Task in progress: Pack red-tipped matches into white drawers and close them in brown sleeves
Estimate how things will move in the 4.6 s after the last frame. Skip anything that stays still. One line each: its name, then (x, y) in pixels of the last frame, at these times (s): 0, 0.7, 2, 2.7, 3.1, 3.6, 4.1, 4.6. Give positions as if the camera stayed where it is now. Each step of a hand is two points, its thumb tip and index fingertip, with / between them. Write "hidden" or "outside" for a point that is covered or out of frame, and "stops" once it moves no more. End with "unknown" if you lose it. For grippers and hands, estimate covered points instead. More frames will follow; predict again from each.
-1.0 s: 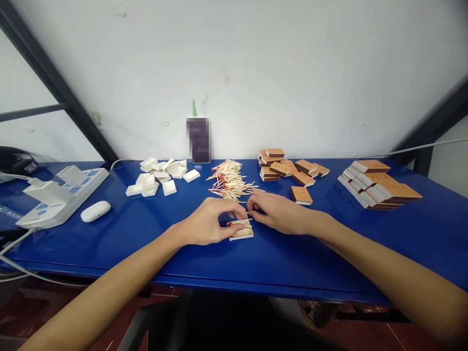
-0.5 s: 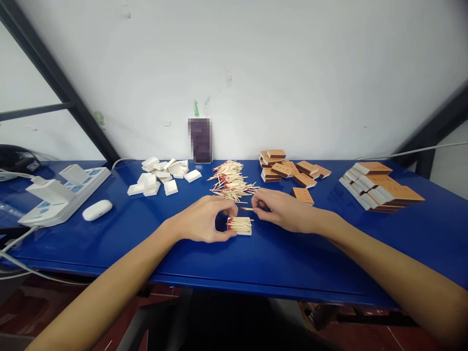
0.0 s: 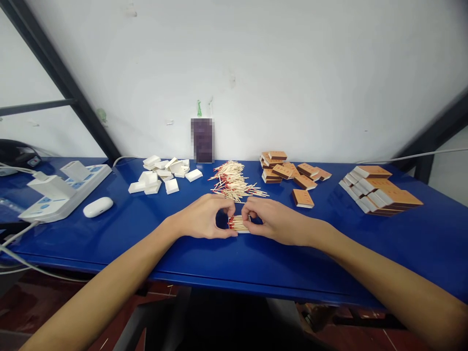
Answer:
brown matchbox sleeve: (303, 198) (303, 198) (303, 198) (303, 198) (303, 198) (300, 203) (271, 210) (259, 222)
left hand: (237, 236)/(230, 221) (236, 235)/(231, 222) (234, 221)/(234, 220) (238, 234)/(239, 224) (239, 235)/(232, 218) (235, 214)/(235, 213) (239, 230)/(238, 214) (237, 228)/(242, 219)
right hand: (246, 222)/(248, 223) (250, 212)/(253, 216) (249, 226)/(250, 228) (251, 213)/(252, 218) (250, 219)/(251, 222) (285, 189)/(295, 188) (277, 217)/(272, 208) (262, 231)/(256, 219)

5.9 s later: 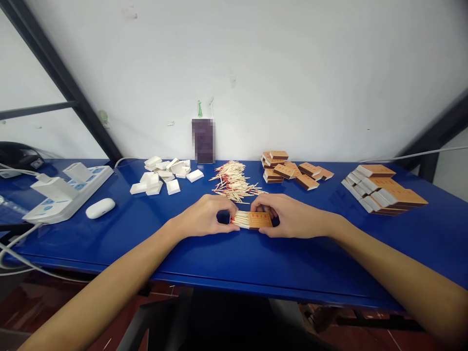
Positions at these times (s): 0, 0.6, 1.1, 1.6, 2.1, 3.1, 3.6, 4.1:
white drawer filled with matches: (241, 219) (241, 219) (242, 222) (245, 220) (242, 219) (239, 231) (239, 232) (243, 231)
brown matchbox sleeve: (260, 220) (259, 220) (262, 221) (262, 219) (258, 219) (251, 228) (251, 229) (254, 229)
left hand: (240, 230)/(235, 220) (240, 229)/(234, 221) (241, 229)/(245, 220) (241, 228)/(252, 226) (246, 230)/(256, 210) (242, 238)/(237, 223) (244, 239)/(237, 225) (242, 232)/(232, 222)
right hand: (262, 231)/(254, 218) (259, 231)/(253, 217) (260, 230)/(255, 219) (262, 227)/(256, 217) (254, 227)/(249, 216) (252, 240)/(243, 230) (251, 242)/(241, 233) (253, 241)/(245, 227)

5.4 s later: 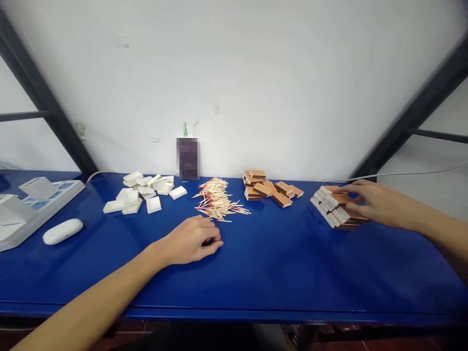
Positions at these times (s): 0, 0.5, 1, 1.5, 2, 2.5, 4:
brown matchbox sleeve: (282, 199) (282, 199) (282, 199) (274, 214) (252, 217) (260, 218) hidden
empty white drawer: (154, 205) (154, 205) (154, 205) (154, 205) (155, 204) (183, 237) (216, 246)
right hand: (344, 201)/(335, 194) (338, 198)/(345, 187) (307, 203)/(303, 196) (278, 218)/(278, 220) (257, 221)/(250, 217) (260, 219)/(258, 214) (230, 235)/(224, 231)

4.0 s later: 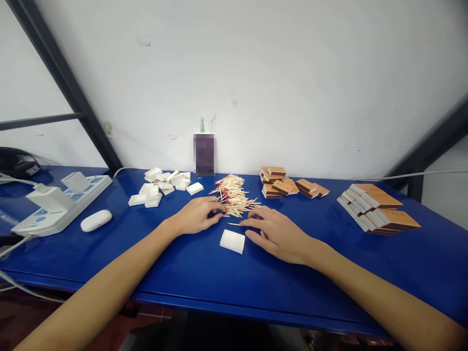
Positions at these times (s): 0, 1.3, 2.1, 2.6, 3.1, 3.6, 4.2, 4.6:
left hand: (222, 215)/(226, 214) (224, 204)/(222, 209) (219, 218)/(206, 215) (226, 219)/(211, 219) (219, 209)/(220, 211) (220, 214)/(223, 214) (221, 218)/(229, 218) (225, 229)/(228, 223)
right hand: (247, 232)/(240, 227) (247, 233)/(238, 224) (249, 236)/(239, 230) (247, 234)/(236, 225) (248, 233)/(236, 222) (242, 231)/(232, 221) (247, 234)/(235, 228) (247, 244)/(242, 233)

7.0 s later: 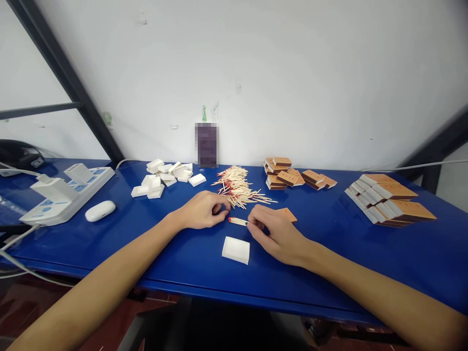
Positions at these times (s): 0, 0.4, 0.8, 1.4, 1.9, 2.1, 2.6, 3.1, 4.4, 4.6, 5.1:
red-tipped match: hidden hidden (222, 204) (232, 211) (236, 213) (239, 216) (240, 217) hidden hidden hidden hidden
red-tipped match: hidden hidden (263, 200) (263, 203) (266, 211) (256, 216) (244, 215) hidden hidden hidden hidden
left hand: (224, 213)/(228, 214) (216, 200)/(220, 199) (217, 203)/(217, 204) (226, 209)/(226, 211) (230, 211)/(230, 214) (232, 214)/(233, 216) (234, 212)/(232, 213) (228, 213)/(230, 215) (227, 215)/(234, 215) (226, 215)/(234, 216) (226, 217)/(233, 220)
right hand: (251, 223)/(256, 233) (259, 211)/(258, 214) (269, 203)/(265, 200) (267, 204)/(268, 206) (274, 213)/(277, 218) (267, 217)/(269, 221) (251, 211)/(246, 216) (253, 214)/(250, 218) stops

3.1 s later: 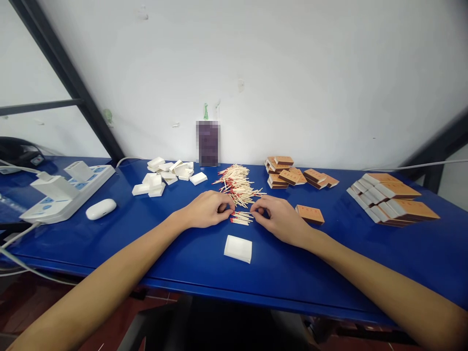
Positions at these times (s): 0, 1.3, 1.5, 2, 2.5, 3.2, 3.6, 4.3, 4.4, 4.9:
red-tipped match: hidden hidden hidden hidden (260, 196) (260, 206) (263, 214) (251, 215) (249, 215) (245, 213)
left hand: (229, 212)/(232, 214) (228, 213)/(236, 213) (228, 214)/(235, 214) (227, 216)/(235, 219) (220, 198)/(226, 197) (223, 202)/(228, 201) (225, 202)/(229, 201) (227, 203)/(226, 205) (228, 204)/(227, 205) (230, 205)/(230, 205)
right hand: (255, 212)/(252, 217) (254, 215)/(250, 214) (252, 214)/(250, 214) (256, 214)/(250, 216) (267, 204)/(264, 193) (271, 207)/(272, 212) (273, 217)/(277, 222) (260, 216)/(261, 222) (259, 216)/(259, 220) (256, 215)/(246, 210)

